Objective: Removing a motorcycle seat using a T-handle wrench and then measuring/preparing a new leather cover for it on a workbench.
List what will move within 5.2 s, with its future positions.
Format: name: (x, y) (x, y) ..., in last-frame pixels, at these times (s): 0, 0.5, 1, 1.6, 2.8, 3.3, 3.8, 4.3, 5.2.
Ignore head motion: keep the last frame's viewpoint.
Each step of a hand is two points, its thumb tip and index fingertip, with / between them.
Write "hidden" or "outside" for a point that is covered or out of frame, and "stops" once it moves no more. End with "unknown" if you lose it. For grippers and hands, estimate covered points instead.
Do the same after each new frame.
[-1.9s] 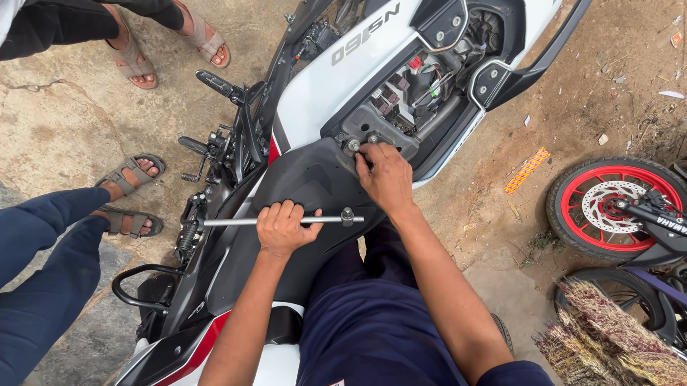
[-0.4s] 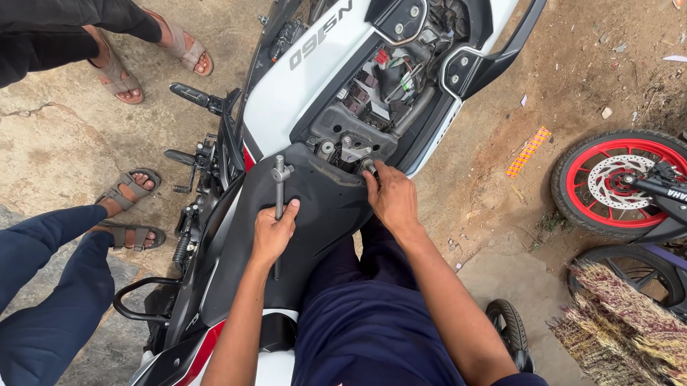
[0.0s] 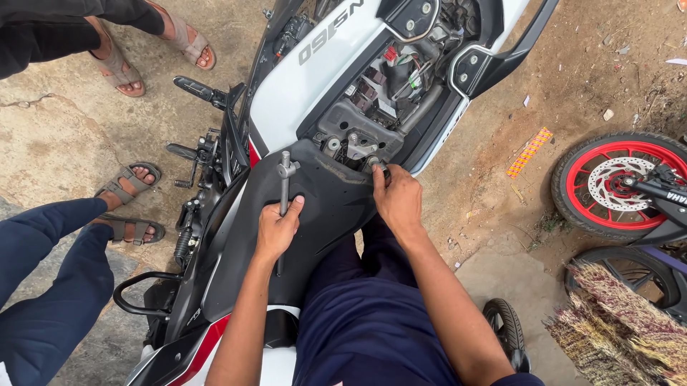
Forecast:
steel T-handle wrench: (283, 212) (284, 214) (284, 215) (284, 215) (283, 214) (292, 222) (316, 246) (284, 357) outside
long black rider seat: (292, 220) (292, 220) (292, 220) (292, 220) (292, 220) (292, 220) (288, 220) (293, 221) (398, 233)
small metal socket: (376, 165) (374, 165) (376, 166) (381, 174) (377, 167) (388, 173) hidden hidden hidden
left hand: (301, 197)/(292, 228) (302, 198)/(293, 229) (303, 199)/(293, 230) (302, 199)/(294, 228) (301, 199)/(293, 229) (303, 203)/(301, 232) (312, 212)/(318, 245) (264, 329)/(289, 360) outside
right hand: (373, 172)/(386, 166) (374, 176)/(375, 163) (371, 170)/(384, 160) (369, 173)/(377, 159) (376, 172)/(373, 162) (379, 173)/(384, 166) (357, 187)/(369, 166) (344, 206)/(367, 183) (483, 235)/(495, 218)

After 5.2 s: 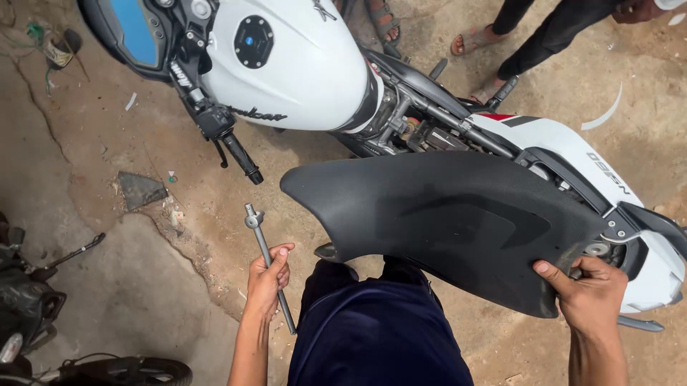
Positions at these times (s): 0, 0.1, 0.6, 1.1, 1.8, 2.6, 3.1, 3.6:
steel T-handle wrench: (272, 268) (232, 293) (85, 343) outside outside outside outside outside
long black rider seat: (456, 223) (404, 211) (137, 218) outside outside outside outside outside
left hand: (284, 252)/(295, 248) (242, 274)/(254, 269) (56, 324)/(73, 314) outside outside outside outside outside
right hand: (540, 264)/(549, 273) (500, 239)/(504, 230) (193, 211)/(202, 198) (17, 108)/(23, 107) outside outside outside outside

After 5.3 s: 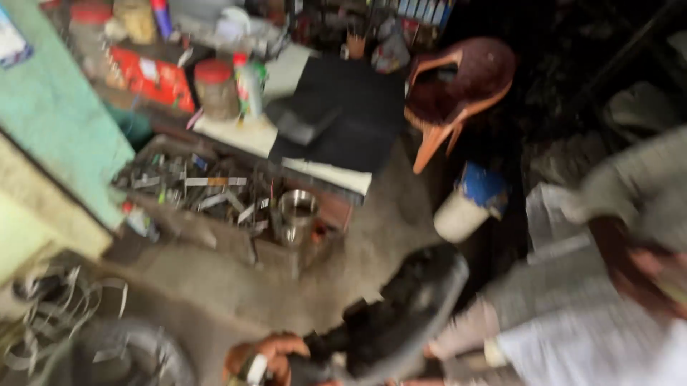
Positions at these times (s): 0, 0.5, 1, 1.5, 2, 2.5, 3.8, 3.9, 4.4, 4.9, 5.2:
steel T-handle wrench: (258, 370) (338, 189) (349, 145) (367, 131) (398, 60) (363, 43) (281, 86) (281, 79) (286, 73) stops
long black rider seat: (392, 316) (405, 180) (393, 90) (364, 91) (365, 93) (365, 93) (365, 93) (365, 93) (365, 93) (359, 110) (366, 85)
small black pillion seat: (301, 116) (301, 116) (301, 116) (301, 116) (301, 116) (301, 116) (301, 116) (301, 116) (301, 116) (301, 116) (315, 84)
left hand: (307, 370)/(295, 350) (381, 182)/(366, 179) (369, 132)/(371, 139) (373, 117)/(370, 126) (394, 49)/(392, 51) (372, 29)/(365, 31) (281, 86)/(281, 93) (286, 79)/(287, 90) (346, 26)/(342, 46) (389, 87)/(393, 94) (399, 64)/(395, 75)

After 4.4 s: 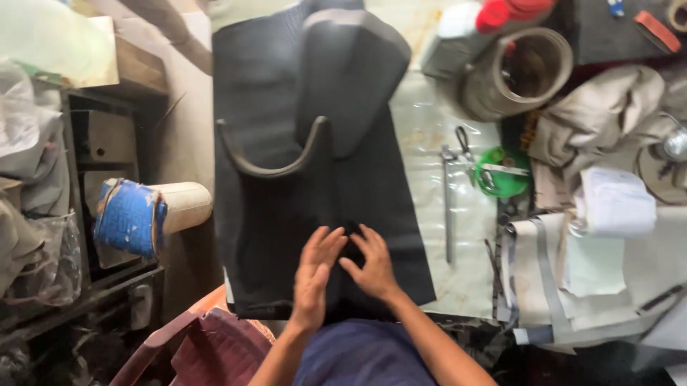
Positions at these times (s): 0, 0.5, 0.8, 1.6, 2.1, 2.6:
long black rider seat: (284, 231) (304, 225) (290, 244) (137, 223) (129, 233) (103, 246)
small black pillion seat: (349, 75) (349, 75) (347, 98) (617, 250) (634, 254) (634, 254)
black leather sheet with grey backing: (333, 177) (333, 177) (333, 177) (333, 177) (318, 162) outside
left hand: (325, 261)/(328, 229) (255, 275)/(255, 282) (226, 299)/(239, 287) (103, 311)/(121, 294) (99, 331)/(118, 316) (76, 341)/(94, 324)
right hand: (348, 255)/(358, 227) (343, 121)/(353, 129) (352, 152)/(379, 140) (612, 272)/(588, 259) (400, 260)/(425, 263) outside

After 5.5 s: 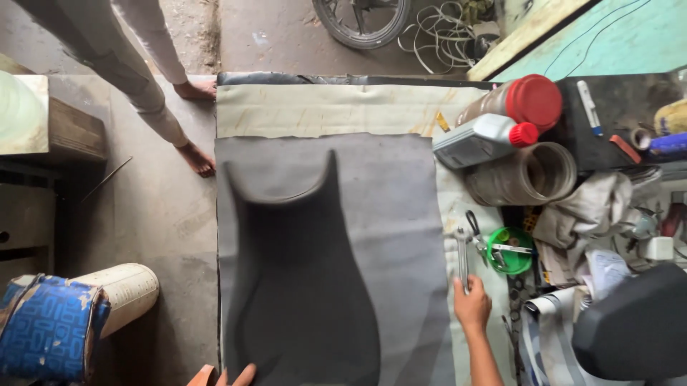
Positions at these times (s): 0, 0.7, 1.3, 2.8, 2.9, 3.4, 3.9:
long black rider seat: hidden (395, 255) (331, 244) (316, 214) (316, 214) (329, 204) (329, 204)
black leather sheet with grey backing: (360, 257) (360, 257) (360, 257) (315, 266) (314, 264) (331, 271) (338, 263)
right hand: (455, 277)/(465, 274) (514, 227)/(457, 213) (433, 228)/(414, 233) (424, 192)/(434, 193) (425, 191)/(433, 193) (427, 165)/(435, 149) (419, 135)/(424, 123)

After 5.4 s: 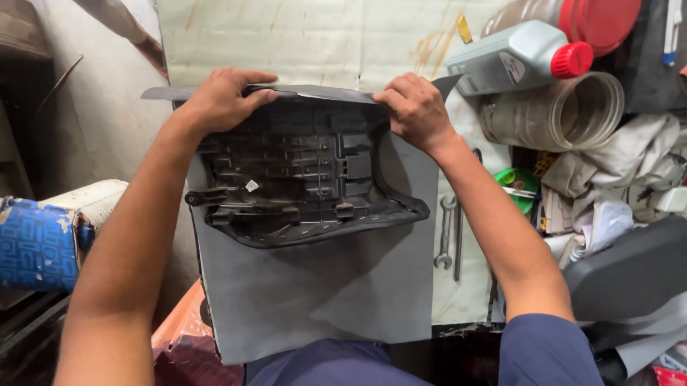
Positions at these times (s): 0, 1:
long black rider seat: (301, 172) (320, 176)
right hand: (388, 102)/(381, 98) (359, 256)/(351, 255)

